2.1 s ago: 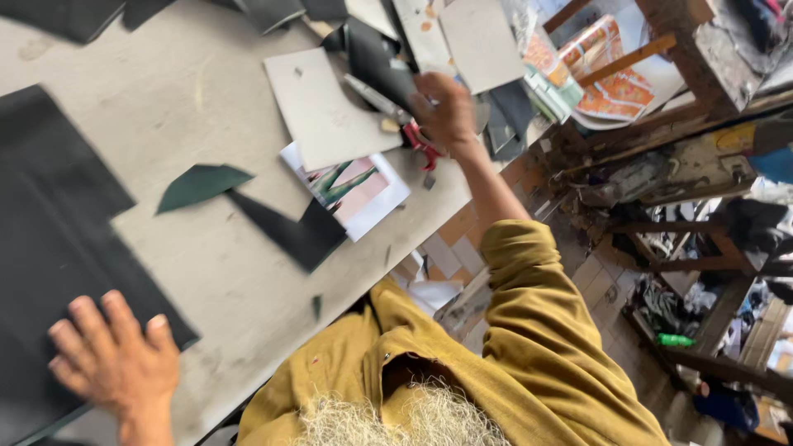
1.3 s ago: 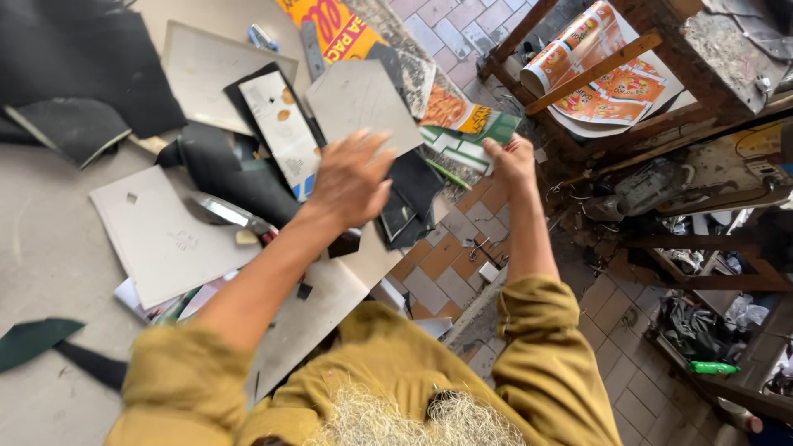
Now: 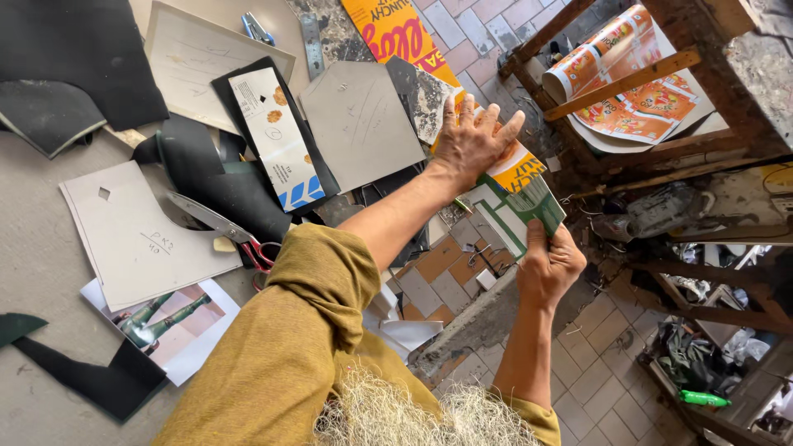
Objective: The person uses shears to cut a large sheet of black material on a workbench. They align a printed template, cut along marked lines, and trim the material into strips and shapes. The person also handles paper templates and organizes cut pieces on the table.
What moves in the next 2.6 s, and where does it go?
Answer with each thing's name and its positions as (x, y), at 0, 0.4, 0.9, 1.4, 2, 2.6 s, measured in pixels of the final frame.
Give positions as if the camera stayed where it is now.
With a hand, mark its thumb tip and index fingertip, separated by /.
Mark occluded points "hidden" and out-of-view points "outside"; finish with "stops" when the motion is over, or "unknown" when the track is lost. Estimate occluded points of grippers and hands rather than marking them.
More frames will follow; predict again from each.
orange cereal-box cardboard template: (440, 84) (458, 106) (496, 124) (476, 88) outside outside
left hand: (507, 141)/(517, 108) (441, 192)/(476, 130) (487, 138)/(518, 100) (393, 3)/outside outside outside
right hand: (538, 218)/(534, 210) (531, 235)/(537, 215) (544, 277)/(557, 268) (508, 323)/(521, 307) (194, 370)/(129, 380) (73, 346)/(90, 325)

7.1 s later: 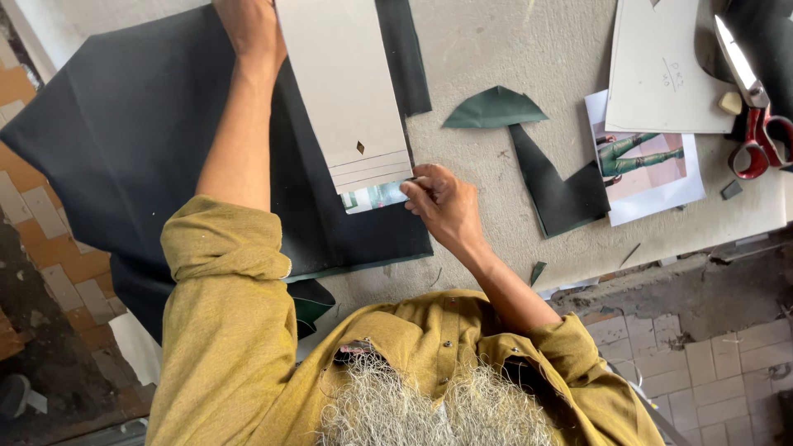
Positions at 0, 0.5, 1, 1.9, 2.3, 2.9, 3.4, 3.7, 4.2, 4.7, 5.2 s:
orange cereal-box cardboard template: (341, 68) (352, 55) (354, 60) (332, 25) (325, 38) (332, 24) (371, 11) (386, 28) (395, 45) (378, 18) (358, 18)
small cream tailor's chalk: (730, 103) (730, 103) (730, 103) (730, 103) (703, 110) (539, 91) outside outside (356, 130) (383, 184) hidden
right hand: (407, 182)/(413, 173) (411, 189)/(415, 174) (412, 192)/(415, 179) (729, 111)/(710, 76) (696, 102)/(695, 76) (553, 57)/(550, 36) outside outside (427, 114)/(444, 130) (461, 126)/(448, 113) outside

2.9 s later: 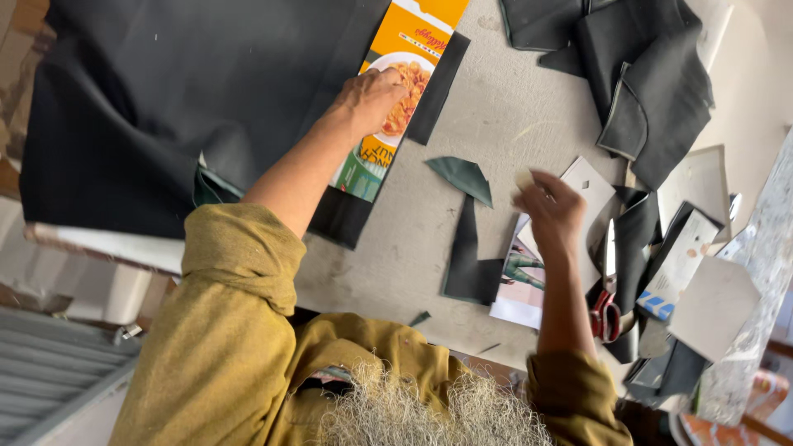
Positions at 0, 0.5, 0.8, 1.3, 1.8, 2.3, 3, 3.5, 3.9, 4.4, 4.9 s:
orange cereal-box cardboard template: (406, 59) (433, 66) (432, 85) (430, 100) (430, 78) (416, 62) (417, 54) (423, 52) (387, 58) (335, 87) (332, 83)
small cream tailor's chalk: (523, 180) (468, 41) (465, 34) (406, 122) (409, 163) hidden hidden (395, 161) (367, 160) (310, 175) (317, 176)
left hand: (382, 110)/(408, 89) (397, 146)/(449, 79) (406, 130)/(458, 81) (407, 149)/(460, 76) (419, 141)/(429, 127) (436, 223)/(427, 163) (450, 227)/(427, 173) (396, 151)/(385, 126) (348, 129)/(348, 94) (287, 163)/(289, 135) (288, 164)/(291, 138)
right hand: (528, 188)/(532, 176) (482, 65)/(490, 58) (487, 61)/(494, 55) (428, 162)/(432, 182) (448, 184)/(444, 170) (424, 32)/(434, 30) (359, 192)/(376, 162) (428, 164)/(430, 160) (391, 168)/(401, 162) (331, 192)/(333, 185) (332, 191)/(335, 187)

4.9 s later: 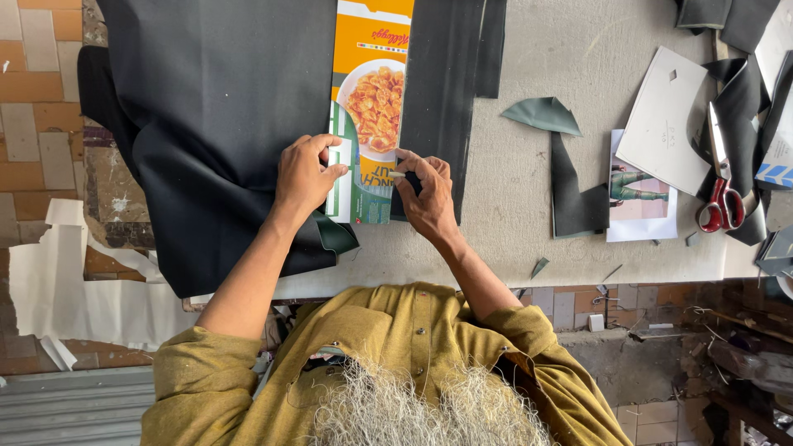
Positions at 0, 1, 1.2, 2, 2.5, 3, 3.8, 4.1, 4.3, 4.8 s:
orange cereal-box cardboard template: (372, 74) (367, 73) (375, 74) (367, 67) (359, 60) (557, 72) (571, 127) stops
large black sheet: (260, 99) (260, 99) (260, 99) (260, 99) (260, 99) (294, 129) (280, 116) (278, 116) (275, 111) (271, 120)
small cream tailor's chalk: (396, 175) hidden hidden hidden (394, 47) (479, 49) (606, 53) stops
left hand: (346, 170)/(339, 143) (441, 216)/(397, 181) (449, 225)/(405, 190) (445, 221)/(404, 171) (378, 156)/(347, 122) (316, 222)/(300, 214) (291, 266)/(277, 266) (338, 185)/(335, 180) (314, 200)/(318, 172) (303, 195)/(305, 180)
right hand: (398, 181)/(399, 176) (355, 186)/(333, 183) (350, 195)/(329, 199) unknown

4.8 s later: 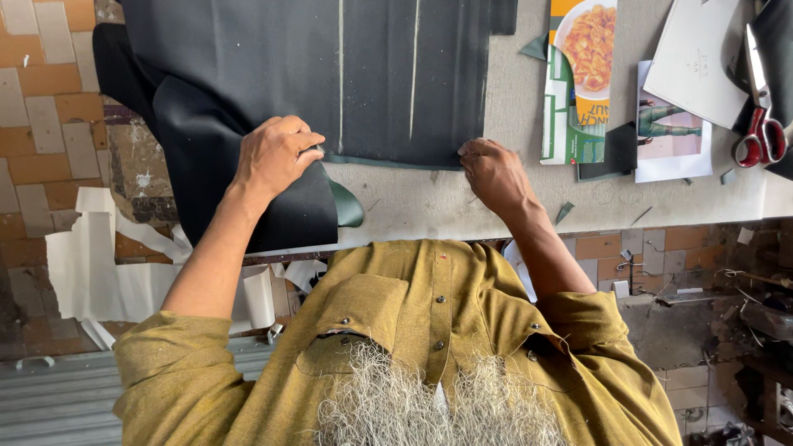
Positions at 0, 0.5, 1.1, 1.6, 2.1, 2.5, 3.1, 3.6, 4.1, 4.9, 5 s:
large black sheet: (285, 81) (291, 89) (288, 84) (305, 60) (296, 84) (271, 83) (236, 100) (229, 89) (235, 72) (306, 128) (308, 131)
red-handled shears: (762, 103) (762, 103) (762, 103) (762, 103) (753, 102) (493, 226) (359, 183) (360, 175) (379, 209) (522, 141) (515, 133)
left hand: (321, 155)/(321, 140) (316, 144)/(312, 148) (317, 152)/(310, 159) (332, 191)/(312, 164) (307, 165)/(304, 164) (316, 159)/(317, 157) (319, 167)/(329, 149) (322, 167)/(329, 147) (340, 163)/(340, 133) (424, 188)/(398, 147) (419, 186)/(396, 150)
right hand: (466, 162)/(463, 162) (467, 165)/(463, 163) (467, 173)/(465, 168) (700, 148)/(719, 119) (734, 139)/(752, 141) (498, 271)/(491, 262) (358, 225)/(353, 249) (353, 209)/(352, 243) (392, 231)/(390, 258) (548, 150)/(562, 166) (541, 144)/(566, 151)

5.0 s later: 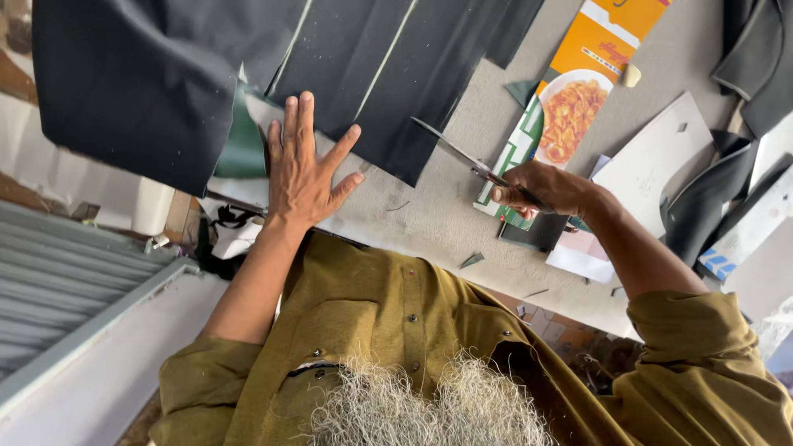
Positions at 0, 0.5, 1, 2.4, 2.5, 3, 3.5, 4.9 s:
large black sheet: (254, 56) (250, 75) (237, 72) (247, 30) (247, 30) (247, 30) (247, 30) outside
red-handled shears: (480, 168) (464, 156) (443, 144) (372, 97) (371, 94) (527, 216) (545, 253) (323, 153)
short black strip: hidden hidden hidden (356, 120) (354, 114) (403, 151) (715, 130) (715, 130)
left hand: (362, 174)/(358, 125) (360, 174)/(351, 139) (360, 173)/(346, 146) (360, 172)/(351, 146) (357, 164)/(350, 136) (376, 152)/(369, 147) (650, 159)/(662, 123) (326, 13)/outside
right hand: (495, 191)/(514, 209) (479, 189)/(507, 198) (449, 177)/(484, 186) (379, 138)/(423, 138) (380, 137)/(424, 138) (506, 239)/(507, 255) (514, 269)/(511, 277) (339, 170)/(324, 195)

